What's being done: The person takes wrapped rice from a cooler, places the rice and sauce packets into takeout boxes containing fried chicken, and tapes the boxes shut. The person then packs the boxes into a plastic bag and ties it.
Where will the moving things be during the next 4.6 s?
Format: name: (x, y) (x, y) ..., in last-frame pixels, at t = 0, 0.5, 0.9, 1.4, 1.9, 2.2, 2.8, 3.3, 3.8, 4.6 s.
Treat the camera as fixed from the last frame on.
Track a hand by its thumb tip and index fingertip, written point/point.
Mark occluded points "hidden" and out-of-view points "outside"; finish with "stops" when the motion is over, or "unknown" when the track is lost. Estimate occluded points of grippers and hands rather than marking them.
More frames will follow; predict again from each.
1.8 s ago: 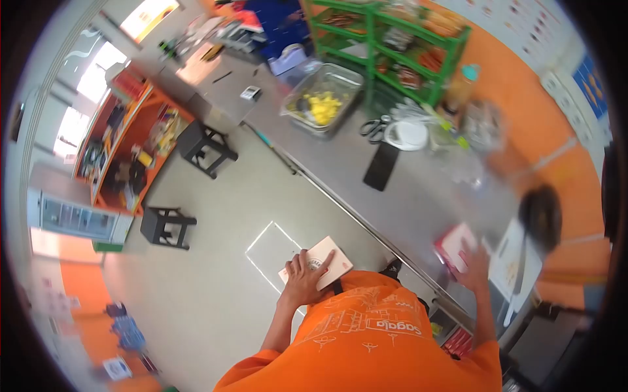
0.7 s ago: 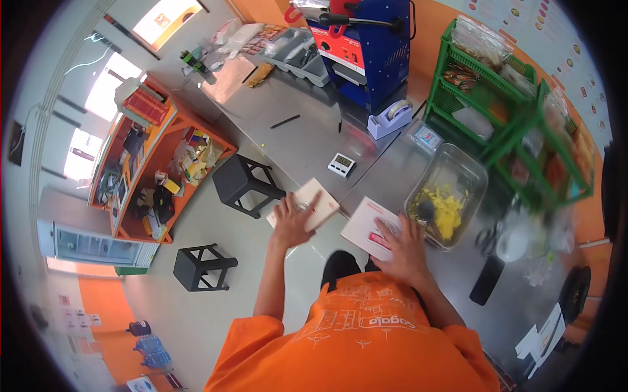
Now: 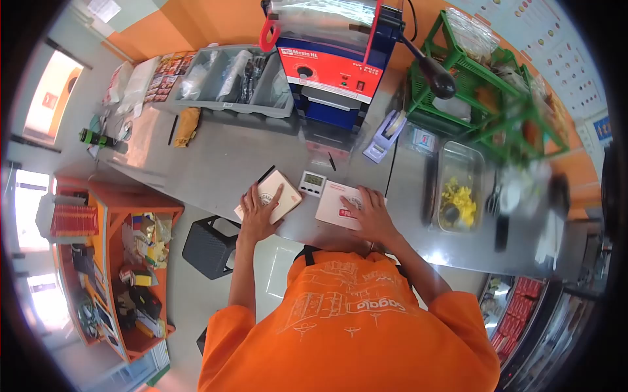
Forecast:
pinkish-white and red takeout box: (346, 206) (336, 197) (343, 198) stops
left hand: (280, 222)/(281, 187) (335, 227)/(344, 199) (338, 224)/(349, 210) (342, 236)/(351, 212) (340, 230)/(350, 212) (339, 223)/(349, 212) (336, 224)/(347, 216) (340, 224)/(350, 214) (344, 222)/(350, 215) (269, 221)/(267, 207)
right hand: (349, 230)/(343, 199) (344, 214)/(345, 183) (380, 147)/(380, 146) (383, 144)/(381, 145) (374, 154)/(373, 153) (384, 169)/(385, 167) (354, 220)/(370, 207) (351, 220)/(369, 210) (359, 223)/(373, 209) (386, 147)/(382, 146)

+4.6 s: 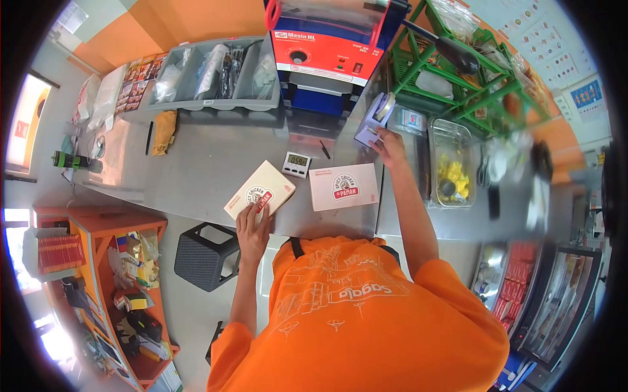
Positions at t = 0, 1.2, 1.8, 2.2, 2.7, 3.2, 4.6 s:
cream and red takeout box: (260, 194) (254, 196) (252, 199) (251, 199) (251, 200) (250, 202) (238, 208)
pinkish-white and red takeout box: (343, 186) (343, 186) (343, 186) (343, 186) (343, 186) (343, 186) (311, 190)
left hand: (270, 220)/(266, 205) (272, 216)/(270, 207) (272, 219)/(271, 209) (271, 218)/(272, 205) (273, 219)/(273, 204) (274, 215)/(273, 204) (301, 234)/(267, 206)
right hand: (378, 130)/(374, 129) (316, 182)/(315, 180) (279, 208)/(282, 182) (278, 207)/(283, 180) (280, 208)/(284, 177) (284, 213)/(279, 179) (332, 191)/(334, 172)

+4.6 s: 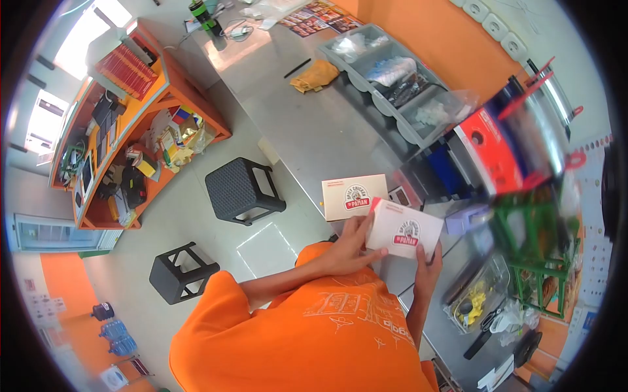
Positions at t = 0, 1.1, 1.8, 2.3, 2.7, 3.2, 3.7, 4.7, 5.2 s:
cream and red takeout box: (353, 196) (351, 171) (339, 143) stops
pinkish-white and red takeout box: (405, 231) (369, 152) (369, 157) stops
clear plastic carrier bag: hidden hidden hidden (269, 3) (265, 2) outside (254, 69) (373, 161) (342, 238)
left hand: (386, 257)/(373, 215) (323, 128)/(321, 125) (232, 49)/(222, 50) (234, 50)/(225, 50) (233, 49)/(224, 50) (232, 49)/(223, 49) (247, 62)/(265, 67) (305, 111)/(317, 130) (336, 147)/(342, 156)
right hand: (420, 245)/(429, 233) (380, 174)/(405, 177) (243, 16)/(245, 16) (271, 6)/(272, 8) (271, 4)/(272, 4) outside (257, 39)/(257, 38) (473, 191)/(473, 189) (362, 317)/(370, 311)

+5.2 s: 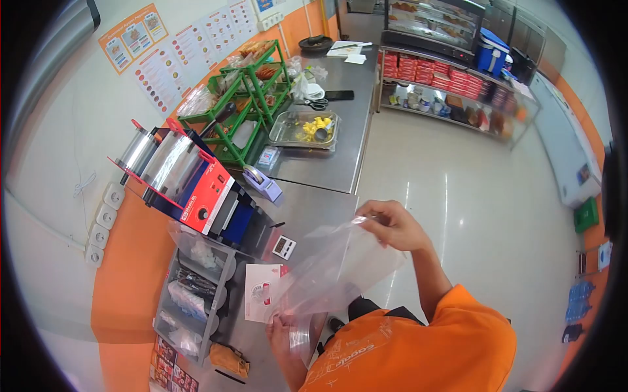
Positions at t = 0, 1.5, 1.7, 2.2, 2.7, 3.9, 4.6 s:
clear plastic carrier bag: (329, 274) (319, 340) (323, 339) (314, 340) (327, 339) (351, 314) (353, 325)
left hand: (273, 317)/(277, 310) (336, 335)/(341, 334) (334, 337)/(335, 341) (329, 338)/(333, 337) (340, 333)/(340, 331) (385, 343)/(387, 334) (383, 346)/(384, 336)
right hand: (361, 225)/(356, 223) (341, 343)/(335, 333) (342, 341)/(339, 335) (335, 343)/(333, 338) (341, 331)/(342, 321) (395, 304)/(390, 299) (379, 323)/(365, 311)

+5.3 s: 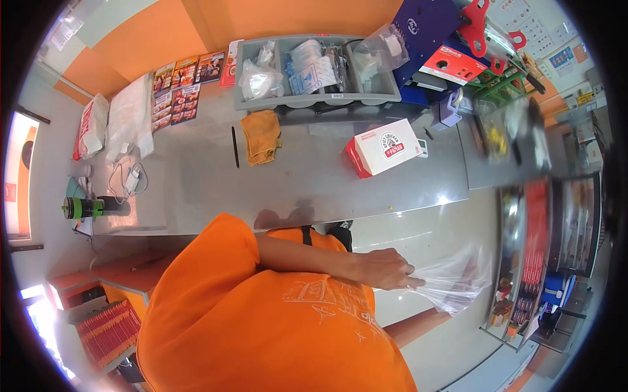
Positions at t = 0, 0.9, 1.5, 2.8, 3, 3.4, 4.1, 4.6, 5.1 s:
clear plastic carrier bag: (453, 277) (441, 247) (312, 199) (276, 181) (277, 181) (274, 179) (276, 179) (275, 176) (284, 177)
clear disposable plastic gloves: hidden hidden hidden (255, 80) (259, 75) (259, 67) (273, 56) (289, 60) (285, 176)
left hand: (405, 290)/(421, 283) (402, 285)/(430, 271) (274, 186)/(274, 165) (252, 189)/(234, 179) (250, 190)/(236, 180) (248, 186)/(236, 177) (247, 187)/(237, 178) (248, 181)/(238, 174) (270, 186)/(261, 169)
right hand: (470, 270)/(480, 266) (451, 219)/(470, 217) (311, 255)/(300, 242) (256, 79)/(261, 76) (263, 70)/(267, 67) (263, 62)/(266, 58) (268, 40)/(268, 36) (307, 72)/(301, 67) (271, 203)/(270, 193)

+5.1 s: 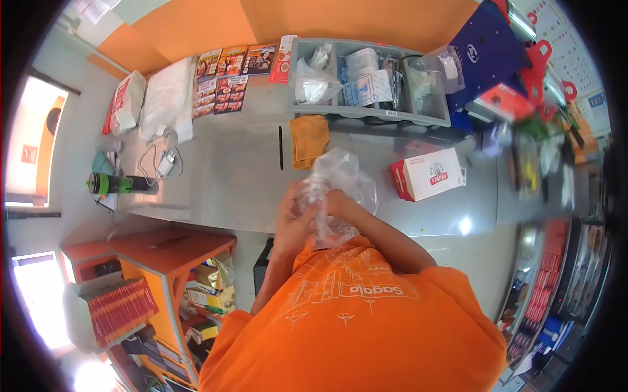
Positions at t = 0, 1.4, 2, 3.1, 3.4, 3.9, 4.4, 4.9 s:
pinkish-white and red takeout box: (433, 173) (438, 191) (348, 212) (345, 188) (337, 186) (340, 184) (347, 188) (328, 188)
clear plastic carrier bag: (336, 196) (347, 199) (341, 193) (349, 203) (346, 197) (351, 200) (343, 188) (323, 193)
clear disposable plastic gloves: (329, 186) (349, 197) hidden hidden hidden hidden hidden hidden
left hand: (321, 204)/(313, 184) (313, 192)/(306, 175) (301, 196)/(302, 189) (323, 208)/(320, 194) (311, 209)/(308, 197) (319, 229)/(310, 195) (301, 210)/(306, 196) (285, 206)/(275, 191)
right hand: (312, 211)/(311, 200) (448, 194)/(443, 190) (364, 197)/(347, 197) (348, 212)/(325, 185) (336, 212)/(324, 175) (333, 199)/(335, 159) (349, 201)/(322, 174) (334, 209)/(302, 182)

